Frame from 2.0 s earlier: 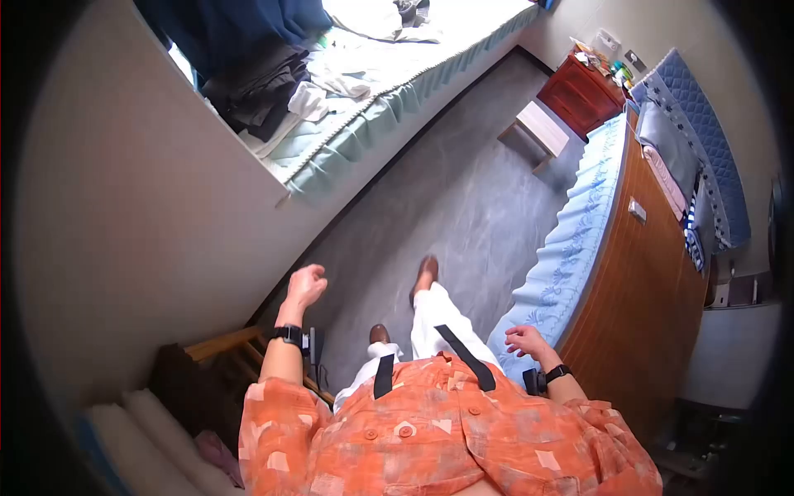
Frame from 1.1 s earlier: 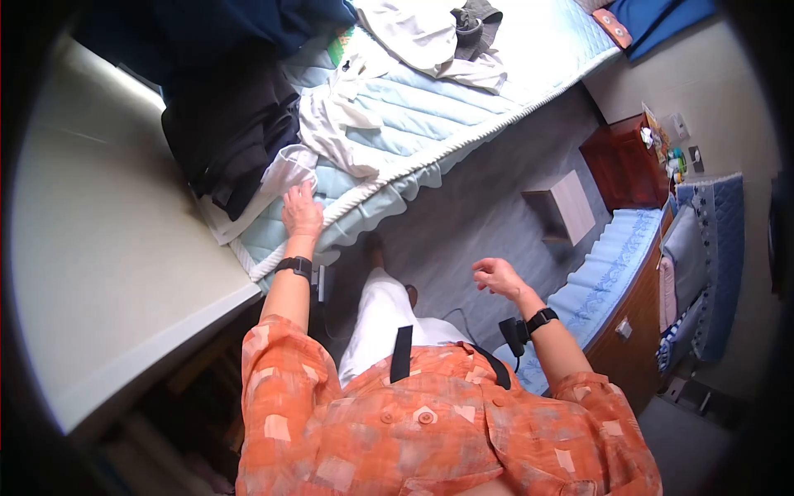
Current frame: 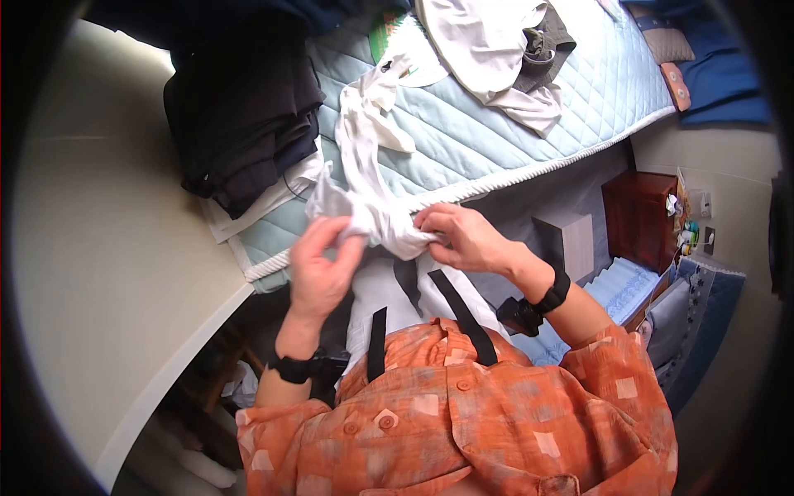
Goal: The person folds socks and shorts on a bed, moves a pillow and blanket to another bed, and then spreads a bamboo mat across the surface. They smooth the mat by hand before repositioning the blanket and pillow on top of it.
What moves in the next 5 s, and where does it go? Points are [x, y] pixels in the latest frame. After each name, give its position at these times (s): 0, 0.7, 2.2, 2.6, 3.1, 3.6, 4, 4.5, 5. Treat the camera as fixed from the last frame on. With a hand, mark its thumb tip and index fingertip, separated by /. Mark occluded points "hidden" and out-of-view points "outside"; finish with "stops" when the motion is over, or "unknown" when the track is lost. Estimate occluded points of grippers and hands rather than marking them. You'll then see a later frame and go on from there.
pair of white socks: [370, 213] [452, 238] [419, 192] [420, 188] [377, 212] [375, 203] [363, 200] stops
white sock with black logo: [376, 89] [376, 89] [376, 89] [376, 89] [376, 89] [376, 89] [362, 101] [430, 153] [412, 165]
white sock with black logo: [393, 134] [393, 134] [393, 134] [393, 134] [393, 134] [393, 134] [387, 134] [406, 127] [456, 126]
left hand: [355, 243]/[355, 229] [445, 255]/[460, 223] [369, 208]/[364, 205] [383, 219]/[368, 215] [364, 218]/[363, 212] [355, 211]/[357, 197] [354, 134]/[339, 128] [444, 176]/[447, 163] [307, 16]/outside
right hand: [435, 244]/[425, 231] [455, 259]/[457, 225] [476, 170]/[473, 185] [465, 177]/[466, 174] [404, 231]/[391, 203] [427, 229]/[419, 215] [449, 234]/[444, 226] [457, 169]/[458, 139] [537, 218]/[531, 202]

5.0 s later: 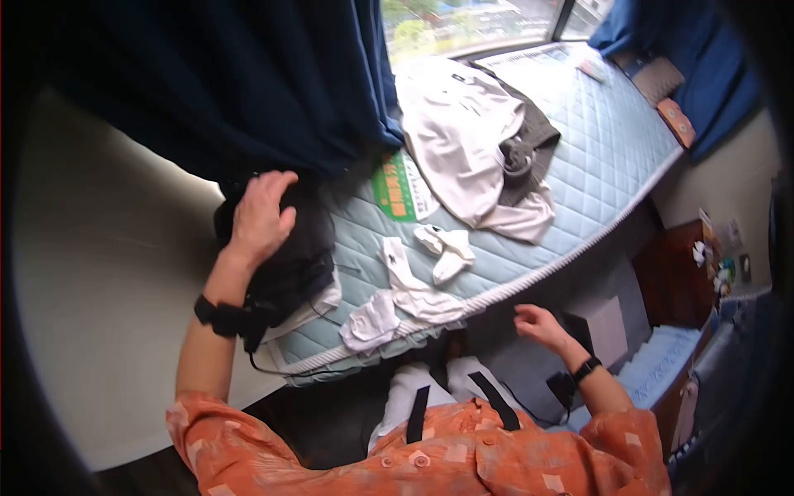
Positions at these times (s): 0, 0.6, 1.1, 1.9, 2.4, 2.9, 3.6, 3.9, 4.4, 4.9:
dark blue curtain: [242, 84] [190, 26] [195, 34] [260, 6] [231, 16] [278, 32] [299, 58] stops
olive gray shorts: [526, 149] [526, 149] [526, 149] [526, 149] [526, 149] [526, 149] [526, 138] [519, 131] [517, 130] [472, 126]
left hand: [288, 211]/[292, 177] [191, 76]/[203, 56] [116, 147]/[114, 141] [175, 82]/[175, 80] [271, 58]/[280, 54] [242, 85]/[251, 67] [375, 203]/[373, 190] [494, 205]/[481, 171] [505, 192]/[492, 180] [442, 95]/[444, 76]
right hand: [519, 327]/[516, 312] [537, 345]/[538, 337] [501, 337]/[500, 332] [519, 351]/[518, 348] [513, 361]/[513, 357] [516, 363]/[516, 359] [473, 183]/[469, 177] [477, 251]/[468, 250] [495, 170]/[486, 167] [506, 198]/[509, 161]

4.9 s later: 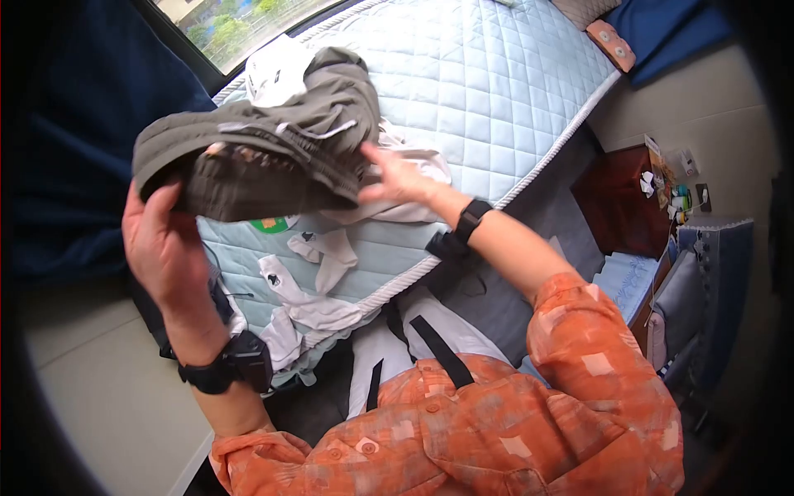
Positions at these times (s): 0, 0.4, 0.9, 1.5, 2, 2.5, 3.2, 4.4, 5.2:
olive gray shorts: [267, 149] [218, 197] [247, 173] [319, 195] [319, 195] hidden hidden hidden hidden
white remote control: [598, 394] [598, 394] [598, 394] [598, 394] [598, 394] [598, 394] [598, 394] [609, 384] [659, 317]
white charging cable: hidden hidden hidden [659, 275] [659, 275] [659, 275] [659, 275] [659, 275] [663, 233]
left hand: [164, 184]/[165, 146] [77, 249]/[77, 234] [270, 173]/[283, 145] [475, 285]/[477, 274] [525, 259]/[526, 252] [547, 188]/[545, 186] [582, 207]/[578, 204] [650, 293]/[650, 292] [655, 256]/[652, 256]
right hand: [362, 199]/[364, 146] [415, 301]/[408, 285] [481, 358]/[480, 348] [558, 383]/[555, 377] [577, 381]/[574, 376] [611, 356]/[606, 354] [603, 367]/[598, 364] [614, 378]/[610, 380] [664, 319]/[659, 318]

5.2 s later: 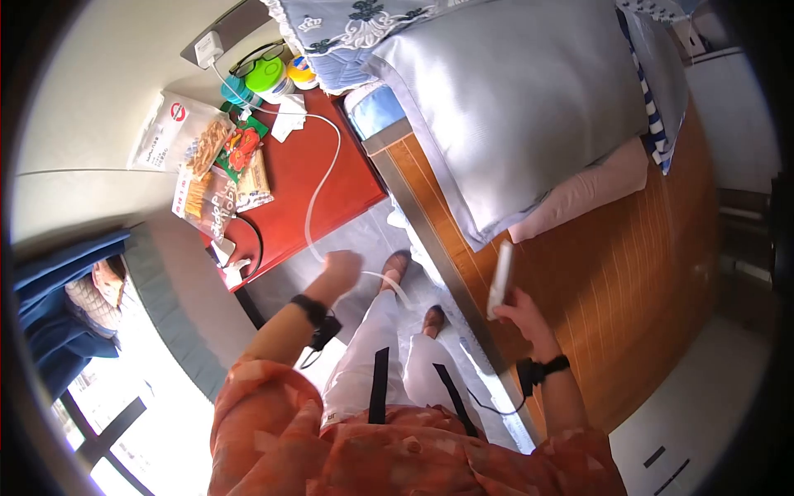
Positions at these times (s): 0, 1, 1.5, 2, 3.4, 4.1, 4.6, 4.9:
white remote control: [500, 279] [317, 167] stops
white charging cable: [313, 205] [263, 207] [316, 240] stops
gray satin pillow: [515, 112] [538, 95] [608, 171] [599, 317] [601, 353] [492, 446] outside outside
folded pink blanket: [583, 192] [583, 192] [627, 216] [621, 326] [626, 334] [428, 390] [279, 427] [227, 430]
left hand: [352, 270]/[352, 269] [296, 255]/[294, 254] [313, 256]/[311, 253] [507, 302]/[498, 279] [556, 336]/[545, 315] [456, 470]/[458, 431] outside outside
right hand: [497, 308]/[497, 293] [516, 183]/[530, 190] [591, 250]/[584, 247] [562, 413]/[570, 393] [593, 373]/[593, 365] [565, 433]/[559, 424] outside/[296, 492] outside

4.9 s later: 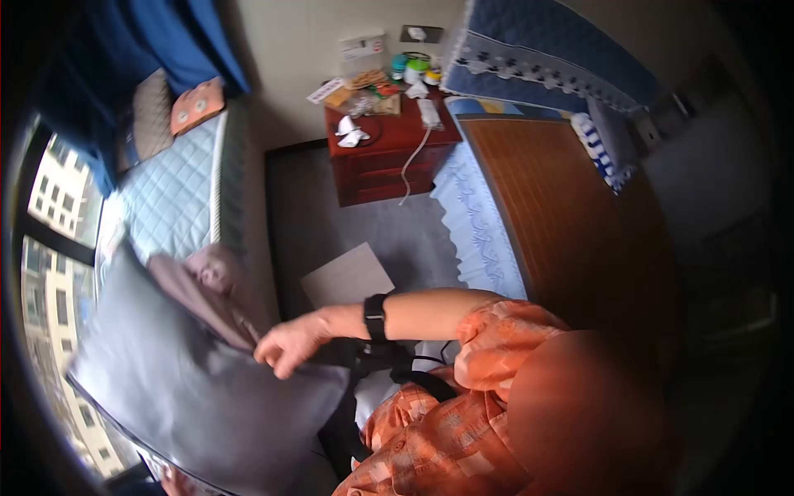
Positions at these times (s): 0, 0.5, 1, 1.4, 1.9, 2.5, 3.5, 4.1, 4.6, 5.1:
gray satin pillow: [186, 391] [207, 371] [223, 384] [222, 390] [222, 390] [222, 390] [222, 390] hidden hidden hidden
left hand: [174, 466]/[172, 457] [191, 424]/[175, 414] [280, 485]/[281, 484] [373, 464]/[370, 463] outside [337, 429]/[330, 425] [482, 174]/[475, 173] [460, 104]/[457, 94] [465, 103]/[459, 102] [470, 91]/[468, 90]
right hand: [283, 374]/[268, 364] [490, 263]/[477, 262] [435, 278]/[424, 277] [422, 297]/[412, 294] [398, 302]/[391, 303] [397, 299]/[390, 299] [559, 238]/[552, 239] [534, 184]/[529, 187] [506, 114]/[503, 119] [471, 93]/[476, 100]

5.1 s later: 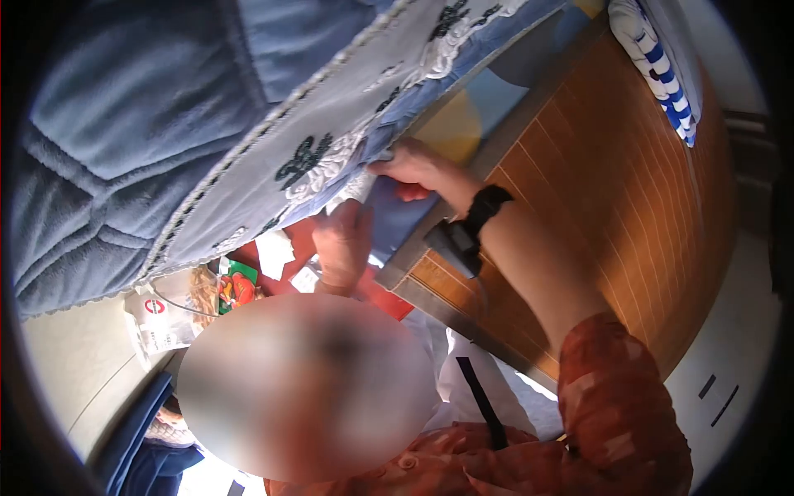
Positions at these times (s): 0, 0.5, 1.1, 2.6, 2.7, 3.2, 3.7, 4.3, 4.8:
bamboo mat: [602, 205] [602, 205] [602, 205] [602, 205] [602, 205] [602, 205] [602, 205] [602, 205] [573, 246]
left hand: [369, 212]/[360, 218] [333, 238]/[329, 241] [372, 252]/[364, 224] [383, 203]/[334, 191] [377, 225]/[343, 202] [434, 181]/[396, 140] [425, 177]/[400, 129] [423, 180]/[395, 139] [398, 256]/[384, 248]
right hand: [373, 168]/[398, 183] [381, 163]/[378, 177] [368, 153]/[362, 163] [419, 195]/[416, 166] [470, 223]/[469, 205] [537, 209]/[528, 196] [488, 49]/[475, 49] [527, 339]/[513, 348] [537, 369]/[528, 367]

